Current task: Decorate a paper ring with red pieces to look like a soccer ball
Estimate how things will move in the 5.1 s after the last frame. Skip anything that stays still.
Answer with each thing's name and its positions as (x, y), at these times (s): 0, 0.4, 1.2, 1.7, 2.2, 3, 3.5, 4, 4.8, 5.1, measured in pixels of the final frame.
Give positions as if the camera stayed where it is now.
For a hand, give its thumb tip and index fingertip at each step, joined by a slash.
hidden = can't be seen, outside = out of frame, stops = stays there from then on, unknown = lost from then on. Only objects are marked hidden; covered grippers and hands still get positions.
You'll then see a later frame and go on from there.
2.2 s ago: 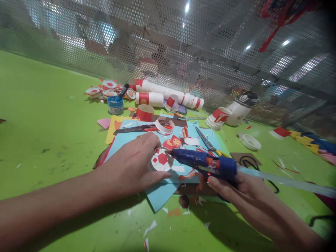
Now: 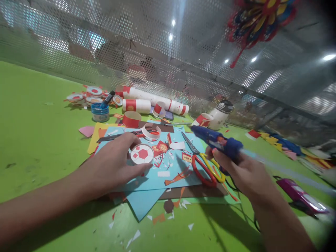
white paper soccer-ball disc: (142, 155) (140, 143) (135, 140) (137, 142) (137, 144) (145, 157) (154, 175) (155, 177) (154, 182) (154, 181)
blue hot glue gun: (219, 143) (198, 147) (192, 152) stops
small red paper piece: hidden (143, 174) (143, 174) (144, 173) (149, 172) (160, 169) (166, 169) (163, 172) (161, 176) (161, 176)
left hand: (149, 163)/(140, 149) (149, 148)/(144, 134) (141, 146)/(140, 133) (142, 149)/(140, 135) (142, 150)/(141, 135) (148, 164)/(149, 148) (157, 187)/(159, 164) (154, 189)/(161, 164) (154, 194)/(158, 177) (154, 192)/(158, 176)
right hand: (209, 152)/(208, 157) (199, 154)/(198, 148) (147, 171)/(146, 175) (150, 172)/(152, 180) (141, 182)/(146, 187) (161, 170)/(162, 175) (166, 169)/(167, 173) (168, 173)/(165, 178) (166, 174)/(164, 181) (165, 175)/(164, 179)

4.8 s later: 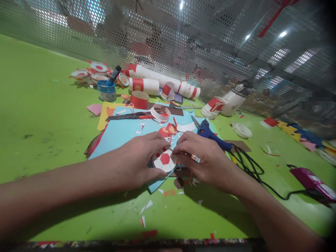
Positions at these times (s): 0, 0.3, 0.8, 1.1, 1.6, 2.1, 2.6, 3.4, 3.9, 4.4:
left hand: (165, 171)/(168, 157) (165, 169)/(168, 156) (162, 168)/(165, 159) (161, 168)/(164, 160) (161, 168)/(165, 157) (161, 168)/(163, 152) (165, 167)/(167, 150) (167, 158)/(172, 162) (168, 157)/(168, 165) (170, 160)/(171, 167)
right hand: (177, 153)/(175, 160) (177, 154)/(175, 158) (177, 161)/(177, 169) (175, 161)/(174, 170) (178, 161)/(176, 167) (183, 153)/(182, 159) (183, 156)/(183, 162) (174, 160)/(177, 167) (174, 156)/(176, 162) (172, 160)/(176, 167)

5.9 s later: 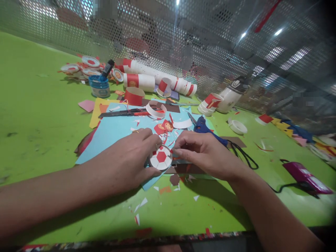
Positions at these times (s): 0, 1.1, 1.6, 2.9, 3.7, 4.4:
white paper soccer-ball disc: (161, 158) (159, 149) (157, 151) stops
small red paper piece: (172, 151) (170, 148) (165, 149) (164, 151) (165, 151) (169, 150)
left hand: (158, 165)/(156, 155) (166, 161)/(167, 140) (166, 149)/(167, 142) (160, 151)/(164, 143) (162, 152)/(165, 143) (163, 152)/(165, 143)
right hand: (174, 152)/(176, 158) (173, 148)/(173, 154) (170, 149)/(172, 157) (169, 151)/(169, 158) (169, 152)/(168, 158) (173, 147)/(174, 153)

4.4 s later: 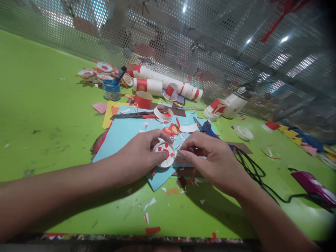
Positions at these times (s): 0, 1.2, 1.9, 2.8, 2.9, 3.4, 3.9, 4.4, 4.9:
small red paper piece: (177, 153) (173, 157) (171, 157) (174, 157) (175, 156) (173, 157) (172, 157) (173, 150) (173, 150)
left hand: (172, 154)/(173, 145) (173, 155)/(174, 147) (172, 156)/(173, 148) (169, 161)/(175, 150) (169, 162)/(176, 151) (174, 162)/(178, 151) (171, 160)/(177, 149) (175, 158)/(177, 149) (173, 154)/(172, 144)
right hand: (181, 150)/(182, 156) (177, 156)/(178, 161) (177, 156)/(172, 160) (175, 156)/(179, 162) (175, 156)/(180, 162) (175, 156)/(176, 162) (174, 155)/(175, 158) (178, 150)/(181, 153) (186, 162)/(178, 165)

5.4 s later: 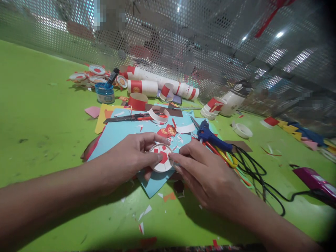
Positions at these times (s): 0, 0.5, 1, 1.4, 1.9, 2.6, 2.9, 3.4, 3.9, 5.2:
white paper soccer-ball disc: (162, 157) (162, 157) (161, 156) (161, 156) (161, 156) (161, 154) (161, 155) (160, 157) (159, 149) (169, 149)
left hand: (169, 157)/(170, 145) (169, 157)/(170, 145) (168, 157)/(168, 145) (170, 155)/(170, 146) (172, 154)/(171, 145) (170, 154)/(166, 144) (170, 154)/(168, 143) (168, 158)/(166, 145) (166, 154)/(164, 140) (164, 166)/(172, 136)
right hand: (180, 167)/(174, 170) (182, 166)/(173, 171) (182, 166)/(175, 172) (178, 167)/(173, 172) (177, 168)/(172, 174) (188, 158)/(177, 151) (177, 165)/(169, 165) (176, 167)/(168, 167) (189, 150)/(182, 151) (176, 144)/(173, 150)

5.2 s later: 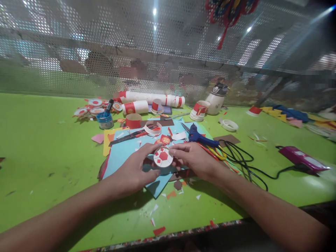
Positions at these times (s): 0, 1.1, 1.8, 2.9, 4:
white paper soccer-ball disc: (163, 157) (162, 159) (160, 161) (147, 144) (145, 144)
left hand: (161, 171)/(165, 146) (166, 172)/(163, 149) (167, 157)/(165, 155) (150, 143)/(148, 135) (148, 143)/(146, 136)
right hand: (167, 152)/(167, 157) (168, 155)/(166, 155) (167, 156)/(162, 155) (171, 157)/(172, 163) (159, 161)/(158, 164)

